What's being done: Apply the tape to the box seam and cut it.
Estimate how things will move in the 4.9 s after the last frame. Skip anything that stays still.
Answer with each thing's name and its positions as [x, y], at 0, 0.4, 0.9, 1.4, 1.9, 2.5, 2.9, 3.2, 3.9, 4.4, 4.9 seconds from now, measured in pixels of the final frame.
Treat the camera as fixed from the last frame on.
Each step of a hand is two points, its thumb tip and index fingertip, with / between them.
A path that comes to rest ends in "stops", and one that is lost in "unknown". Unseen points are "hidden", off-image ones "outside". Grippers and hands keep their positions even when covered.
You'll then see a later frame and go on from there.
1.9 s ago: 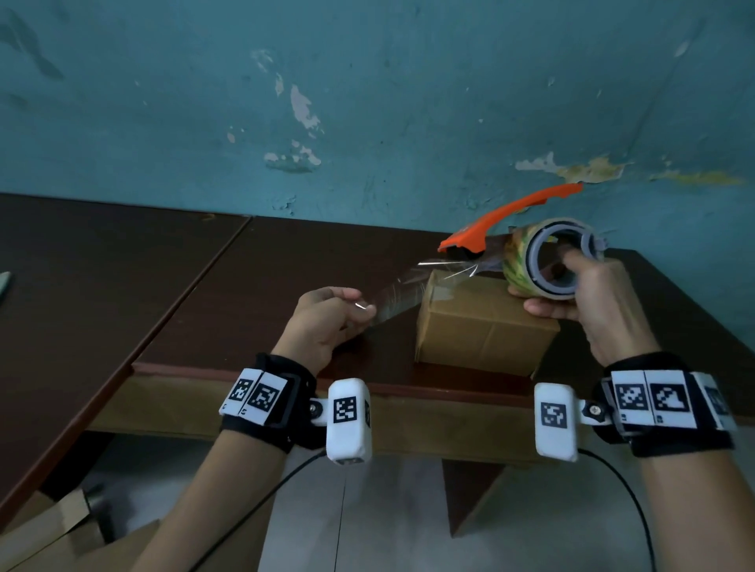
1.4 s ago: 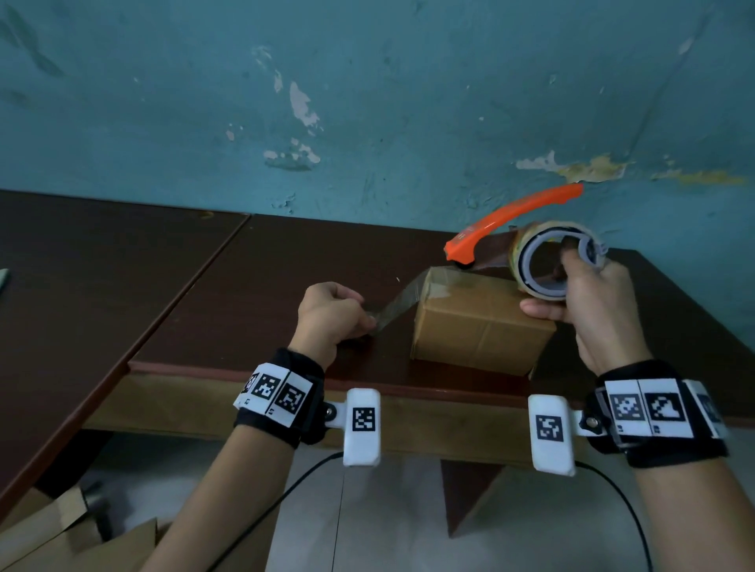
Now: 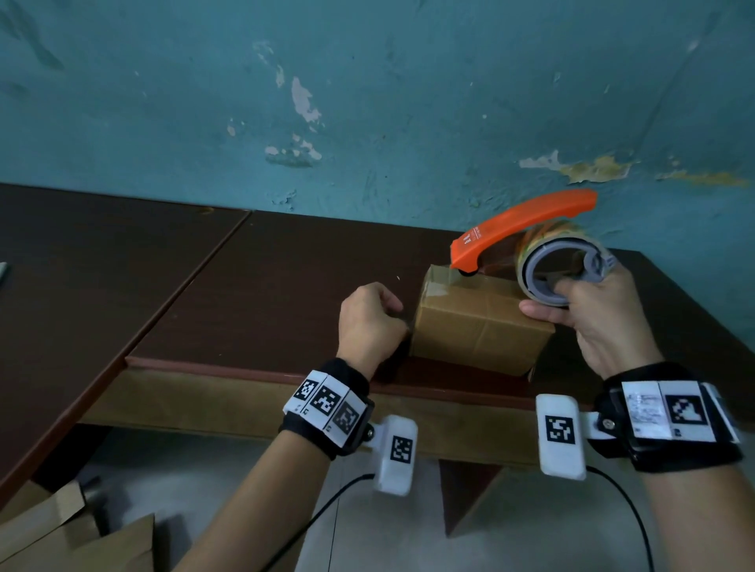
orange tape dispenser with tape roll: [543, 245] [542, 246] [542, 246] [543, 246] [550, 244] [554, 251] [581, 272] [603, 274] [602, 273] [606, 263] [608, 250]
left hand: [401, 323]/[400, 307] [395, 323]/[399, 302] [403, 326]/[386, 299] [424, 281]/[416, 248] [486, 317]/[449, 266] [483, 315]/[455, 265] [486, 312]/[454, 266] [480, 313]/[452, 266] [486, 311]/[452, 265] [492, 309]/[472, 275] [479, 314]/[446, 251]
right hand: [548, 280]/[551, 245] [547, 279]/[551, 244] [546, 279]/[551, 246] [546, 280]/[553, 244] [564, 283]/[563, 250] [579, 284]/[582, 246] [593, 291]/[600, 257] [609, 296]/[618, 264] [622, 283]/[632, 269] [623, 274]/[635, 252] [645, 259]/[648, 239]

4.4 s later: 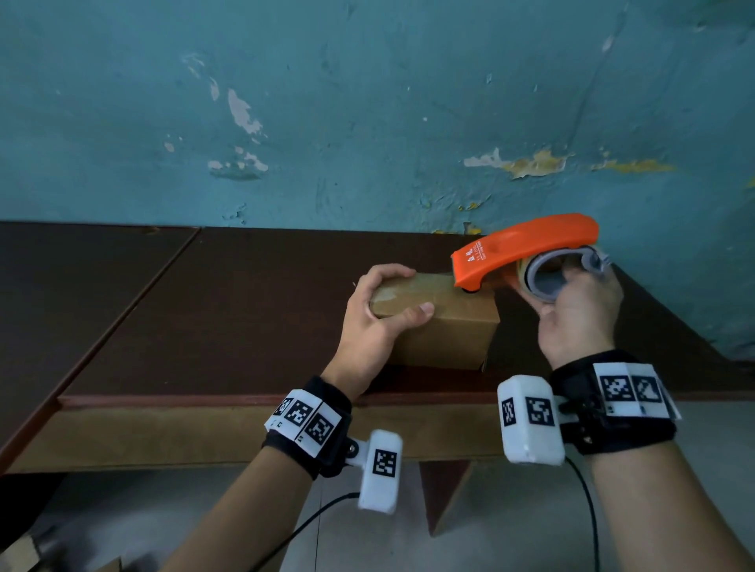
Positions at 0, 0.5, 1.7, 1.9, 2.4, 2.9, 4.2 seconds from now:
orange tape dispenser with tape roll: [540, 255] [540, 242] [554, 249] [557, 247] [553, 254] stops
small brown cardboard box: [436, 321] [438, 320] [438, 320] [439, 320] [437, 323] [439, 322] [454, 325]
left hand: [435, 309]/[416, 277] [426, 314]/[390, 255] [415, 300]/[397, 265] [418, 299]/[395, 269] [423, 297]/[426, 275] [426, 299]/[413, 252] [484, 324]/[466, 258]
right hand: [557, 263]/[564, 242] [573, 248]/[572, 229] [585, 251]/[587, 236] [587, 245]/[588, 229] [585, 255]/[584, 237] [590, 263]/[582, 241] [586, 261]/[583, 243]

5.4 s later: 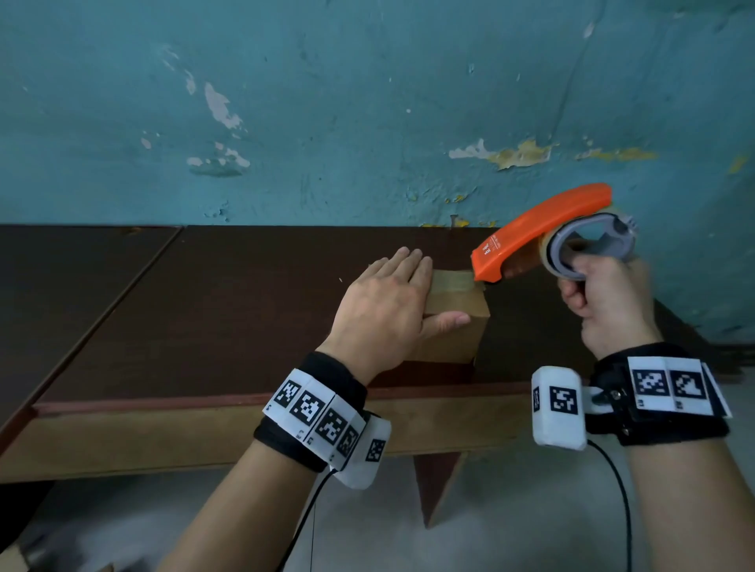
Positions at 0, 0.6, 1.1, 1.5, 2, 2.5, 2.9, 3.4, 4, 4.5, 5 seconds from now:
orange tape dispenser with tape roll: [562, 231] [564, 246] [551, 244] [554, 240] [553, 232] [553, 234] [558, 236] [601, 242] [619, 249] [543, 262] [518, 260]
small brown cardboard box: [432, 315] [432, 315] [423, 313] [415, 309] stops
left hand: [465, 316]/[425, 257] [465, 316]/[427, 260] [454, 316]/[442, 266] [452, 309]/[465, 260] [464, 330]/[484, 259] [479, 326]/[465, 252] [478, 333]/[470, 251] [480, 332]/[451, 253] [479, 334]/[452, 256] [478, 334]/[473, 259] [473, 336]/[464, 261]
right hand: [569, 257]/[571, 253] [580, 274]/[585, 269] [563, 269]/[569, 265] [562, 267]/[571, 265] [556, 247]/[565, 262] [546, 260]/[542, 257] [552, 263]/[548, 255] [612, 262]/[618, 263] [640, 271]/[642, 274] [579, 278]/[571, 242] [552, 263]/[538, 221]

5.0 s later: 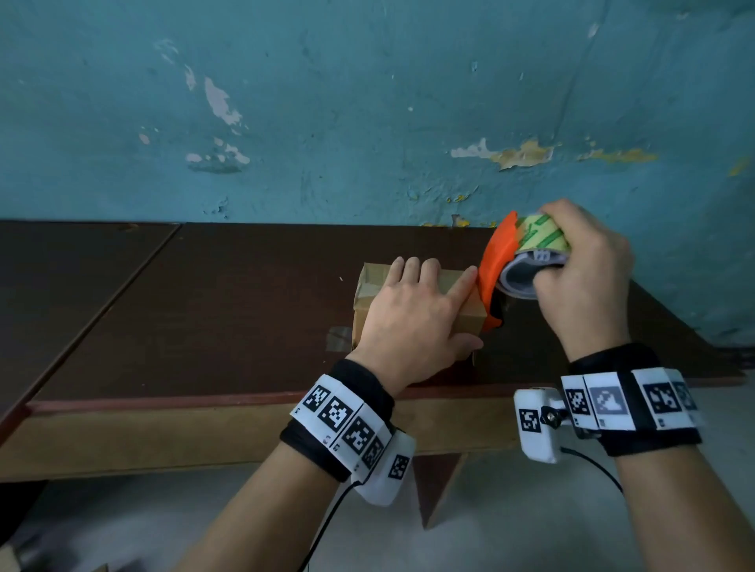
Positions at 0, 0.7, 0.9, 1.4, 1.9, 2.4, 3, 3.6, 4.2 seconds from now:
orange tape dispenser with tape roll: [523, 259] [540, 277] [541, 280] [531, 273] [522, 284] [545, 269] [535, 277] [521, 283] [511, 270]
left hand: [476, 336]/[467, 261] [480, 333]/[471, 259] [481, 333]/[470, 259] [475, 339]/[468, 263] [481, 353]/[459, 281] [486, 350]/[446, 252] [482, 372]/[444, 288] [477, 380]/[443, 301] [478, 371]/[452, 278]
right hand: [557, 263]/[543, 221] [569, 293]/[558, 263] [570, 295]/[558, 267] [564, 283]/[551, 254] [552, 286]/[541, 262] [577, 284]/[567, 259] [519, 238]/[545, 257] [487, 270]/[527, 268] [468, 269]/[509, 234]

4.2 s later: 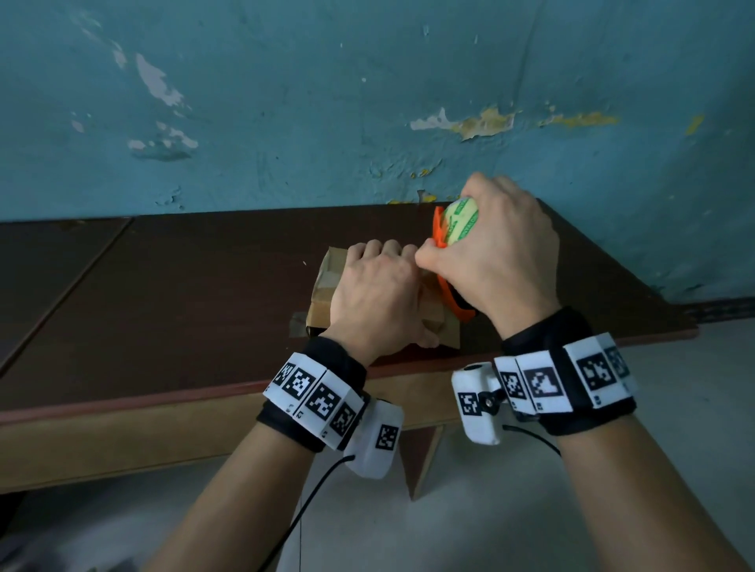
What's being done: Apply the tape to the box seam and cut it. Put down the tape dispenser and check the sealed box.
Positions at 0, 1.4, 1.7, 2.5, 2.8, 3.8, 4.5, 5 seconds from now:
orange tape dispenser with tape roll: [454, 239] [488, 257] [505, 268] stops
small brown cardboard box: [380, 298] [372, 287] [369, 283] [357, 271] [351, 269] [354, 253] [361, 278] [362, 256]
left hand: [441, 345]/[412, 254] [442, 322]/[404, 247] [439, 317]/[399, 243] [427, 299]/[385, 234] [427, 296]/[381, 234] [410, 268]/[363, 203] [350, 333]/[334, 275] [345, 304]/[311, 238]
right hand: [421, 242]/[461, 204] [486, 296]/[491, 275] [477, 239]/[473, 219] [427, 238]/[425, 250] [414, 234]/[419, 251] [414, 195]/[386, 228] [393, 232]/[379, 243] [405, 217]/[382, 224]

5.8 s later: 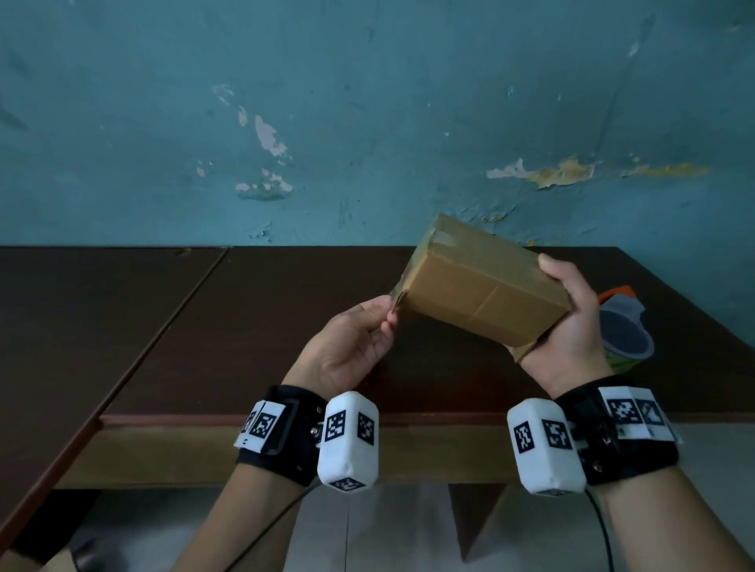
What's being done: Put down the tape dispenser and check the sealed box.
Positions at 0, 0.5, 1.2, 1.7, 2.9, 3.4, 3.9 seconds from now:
small brown cardboard box: [481, 284] [483, 286] [470, 279] [459, 284] [426, 325] [413, 330] [426, 333]
left hand: [389, 304]/[398, 296] [404, 306]/[411, 299] [392, 293]/[397, 292] [365, 276]/[386, 275] [382, 271]/[379, 277] [394, 282]/[379, 261] [324, 254]/[360, 256]
right hand: [542, 257]/[518, 258] [544, 262]/[513, 259] [534, 262]/[503, 253] [525, 267]/[494, 257] [467, 320]/[480, 264] [464, 298]/[475, 249] [499, 267]/[481, 251]

